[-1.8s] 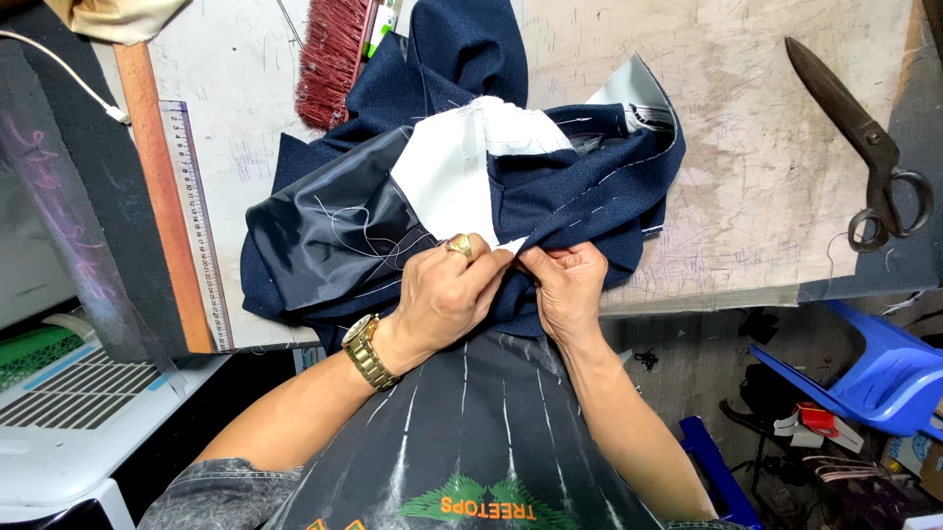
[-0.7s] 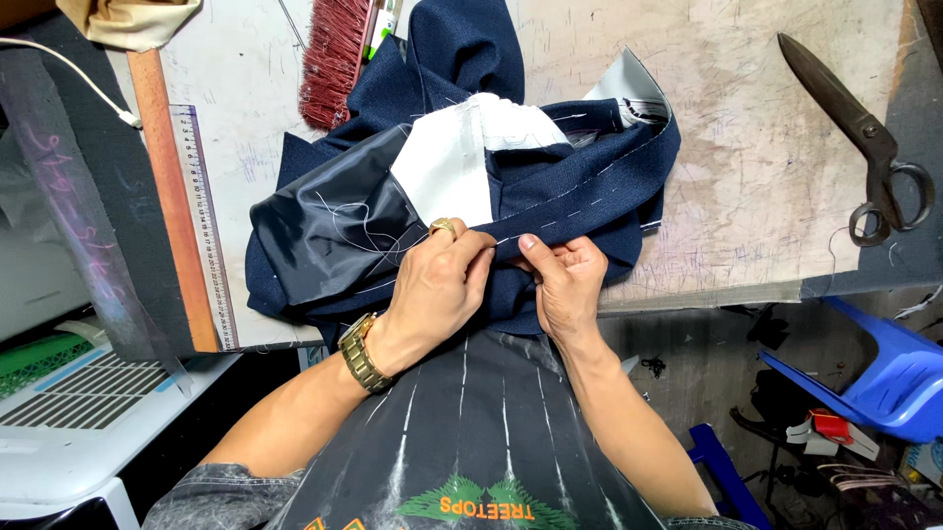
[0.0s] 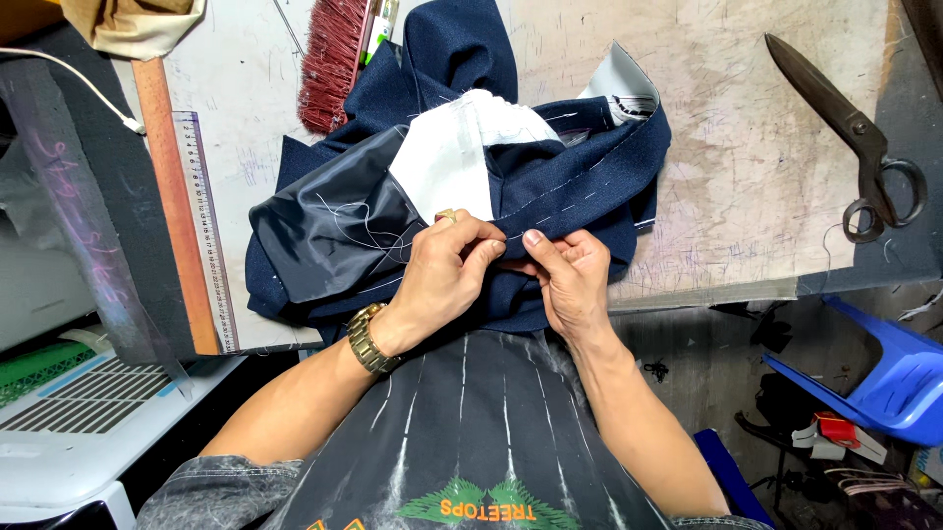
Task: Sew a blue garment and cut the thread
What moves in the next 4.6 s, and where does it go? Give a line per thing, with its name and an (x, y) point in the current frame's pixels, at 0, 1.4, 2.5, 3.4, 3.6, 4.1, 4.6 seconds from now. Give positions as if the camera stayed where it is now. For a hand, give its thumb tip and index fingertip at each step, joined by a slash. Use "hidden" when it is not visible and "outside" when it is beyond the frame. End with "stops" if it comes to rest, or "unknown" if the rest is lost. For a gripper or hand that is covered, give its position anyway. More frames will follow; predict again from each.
sewing needle with white thread: (507, 241) (2, 203) (454, 256) outside outside (127, 240) (530, 226)
left hand: (502, 241)/(504, 243) outside (461, 258)/(446, 244) (26, 250)/(32, 242) outside (327, 299)/(335, 302) (518, 225)/(527, 224)
right hand: (532, 238)/(540, 231) (535, 233)/(552, 241) (513, 233)/(525, 210) (513, 234)/(521, 239) (518, 233)/(528, 236) (553, 205)/(554, 197) (567, 213)/(576, 200)

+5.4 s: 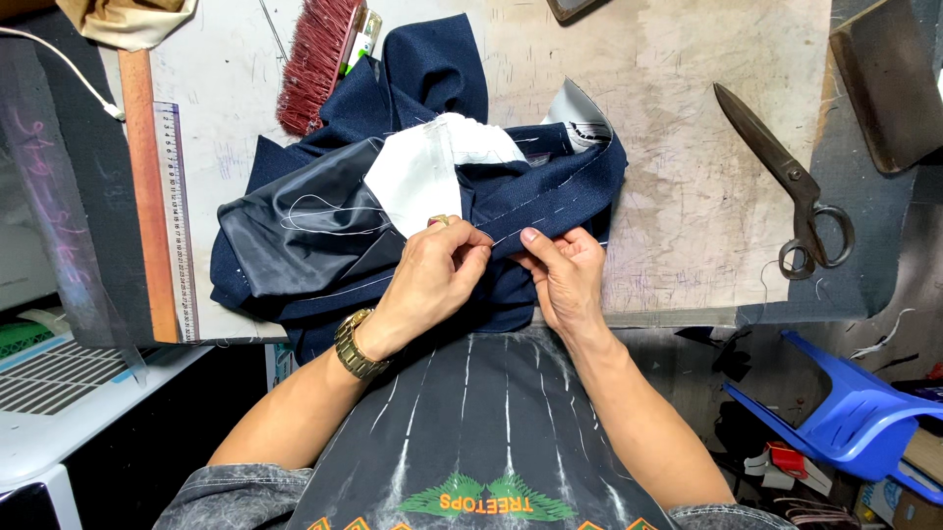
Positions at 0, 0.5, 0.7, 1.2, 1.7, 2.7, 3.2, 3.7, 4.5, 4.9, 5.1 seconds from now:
sewing needle with white thread: (495, 244) (498, 242) (497, 245) (502, 240) (492, 247) (516, 242) (62, 90) (282, 160) (515, 235) stops
left hand: (484, 249)/(488, 249) (486, 246)/(492, 249) (484, 246)/(491, 251) (491, 242)/(497, 245) (488, 246)/(488, 250) (506, 241)/(508, 236) (73, 98)/(127, 148) unknown
right hand: (526, 233)/(536, 220) (526, 233)/(537, 222) (524, 234)/(534, 222) (520, 237)/(527, 225) (522, 239)/(530, 226) (521, 243)/(524, 229) (527, 239)/(530, 246) (534, 232)/(532, 222) (541, 228)/(557, 204) stops

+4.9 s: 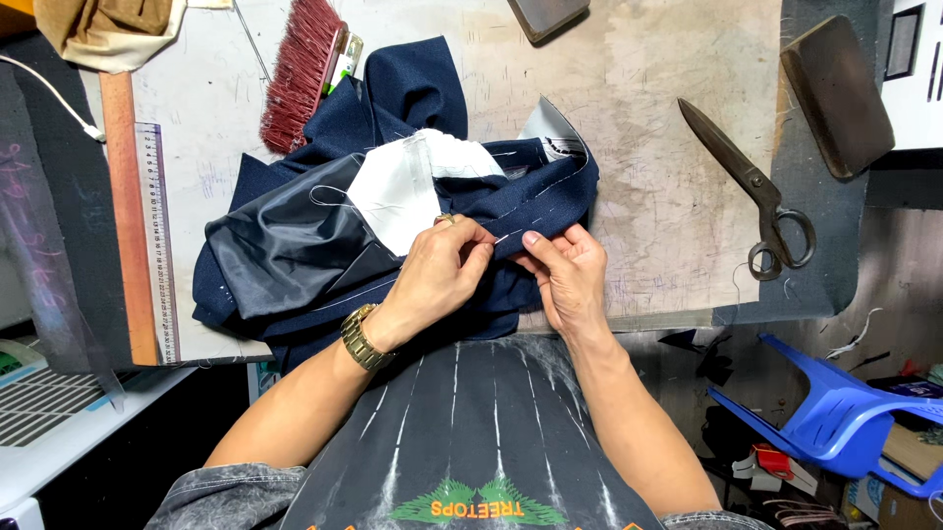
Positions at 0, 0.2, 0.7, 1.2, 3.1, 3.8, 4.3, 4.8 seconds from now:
sewing needle with white thread: (501, 238) (502, 237) (503, 240) (505, 242) (3, 115) (519, 230) stops
left hand: (488, 245)/(490, 247) (489, 243)/(493, 247) (491, 242)/(494, 249) (492, 243)/(495, 250) outside (510, 229)/(512, 234) (505, 237)/(508, 243) (512, 233)/(515, 240)
right hand: (524, 235)/(539, 212) (525, 234)/(539, 213) (523, 236)/(536, 215) (524, 238)/(536, 217) (524, 237)/(535, 239) (548, 217)/(552, 200) stops

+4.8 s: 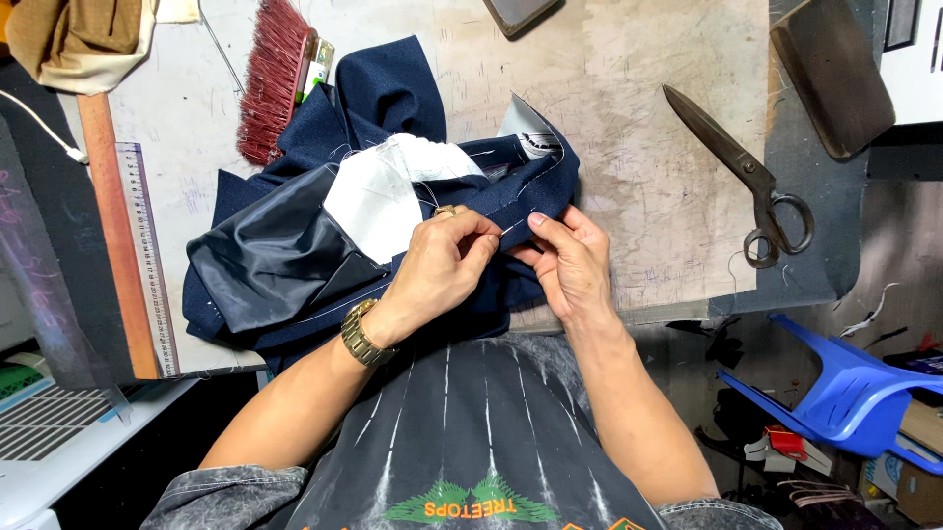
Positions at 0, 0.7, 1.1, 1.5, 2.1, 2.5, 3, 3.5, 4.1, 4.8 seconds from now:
navy blue jacket with dark lining: (387, 218) (388, 217) (387, 220) (384, 222) (386, 230) (374, 241) (308, 326) (389, 332) (339, 288) (323, 275)
sewing needle with white thread: (505, 231) (498, 232) (530, 223) (363, 78) (49, 122) (416, 263) (103, 330) (140, 484) (352, 325) (336, 348)
left hand: (492, 236)/(496, 243) (493, 236)/(493, 236) (510, 232)/(522, 223) (370, 81)/(380, 98) outside/(24, 131) (423, 269)/(410, 246) (133, 354)/(151, 362) outside/(165, 528) (361, 373)/(343, 320) (340, 378)/(336, 350)
right hand: (529, 215)/(534, 196) (526, 219)/(529, 202) (521, 226)/(529, 206) (522, 225)/(529, 227) (541, 217)/(543, 208) (525, 200)/(531, 184) (451, 251)/(476, 236) (908, 377)/(875, 311) (459, 319)/(470, 317) (391, 364)/(392, 345)

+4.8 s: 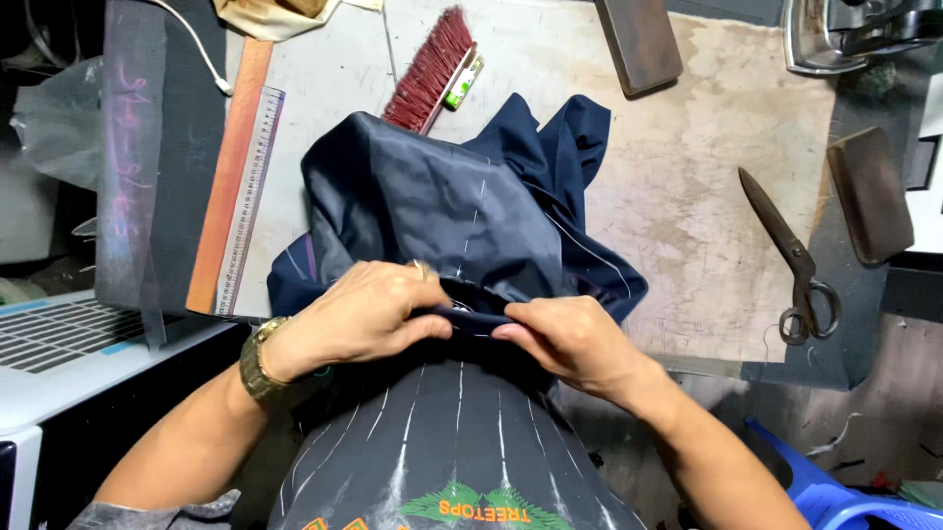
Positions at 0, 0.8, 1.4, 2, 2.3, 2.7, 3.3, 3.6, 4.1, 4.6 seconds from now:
sewing needle with white thread: (454, 305) (475, 321) (471, 322) (482, 347) (496, 283) (532, 331) (507, 330) (530, 340) (536, 328) (539, 328)
left hand: (454, 331)/(450, 308) (483, 335)/(475, 341) (482, 337)/(475, 346) (491, 375)/(478, 371) (498, 301)/(490, 301) (533, 350)/(539, 338) (504, 317)/(509, 315) (520, 336)/(525, 337) (522, 335)/(531, 335) (524, 334)/(532, 333)
right hand: (505, 328)/(506, 313) (500, 343)/(497, 335) (500, 348)/(488, 339) (515, 375)/(503, 371) (523, 364)/(520, 349) (546, 312)/(553, 348) (582, 298)/(575, 297) (580, 301)/(577, 299) (581, 311)/(581, 318) (575, 315)/(576, 316)

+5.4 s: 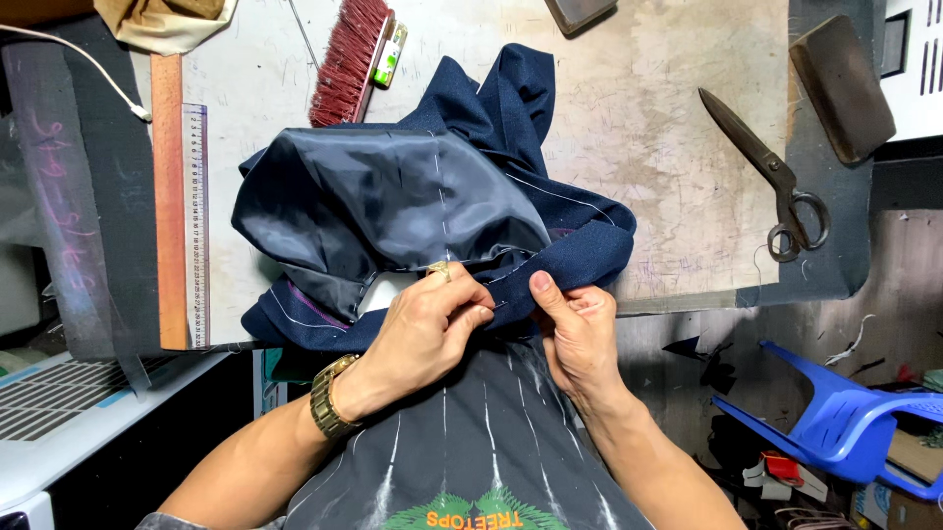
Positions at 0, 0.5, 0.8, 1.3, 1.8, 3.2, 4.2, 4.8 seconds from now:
navy blue jacket with dark lining: (436, 219) (437, 219) (436, 217) (443, 215) (444, 216) (465, 256) (437, 223) (430, 227)
sewing needle with white thread: (497, 305) (514, 295) (516, 285) (227, 152) (108, 152) (423, 250) (468, 276) (497, 291)
left hand: (489, 307)/(488, 309) (504, 308)/(511, 296) (502, 292)/(513, 301) (231, 160)/(233, 155) (132, 165)/(107, 149) (427, 272)/(425, 259) (470, 280)/(466, 296) (507, 309)/(489, 315)
right hand: (527, 268)/(526, 287) (533, 284)/(536, 310) (528, 284)/(531, 322) (539, 271)/(535, 287) (548, 271)/(538, 295) (580, 281)/(579, 257) (498, 294)/(489, 285) (514, 296)/(504, 289)

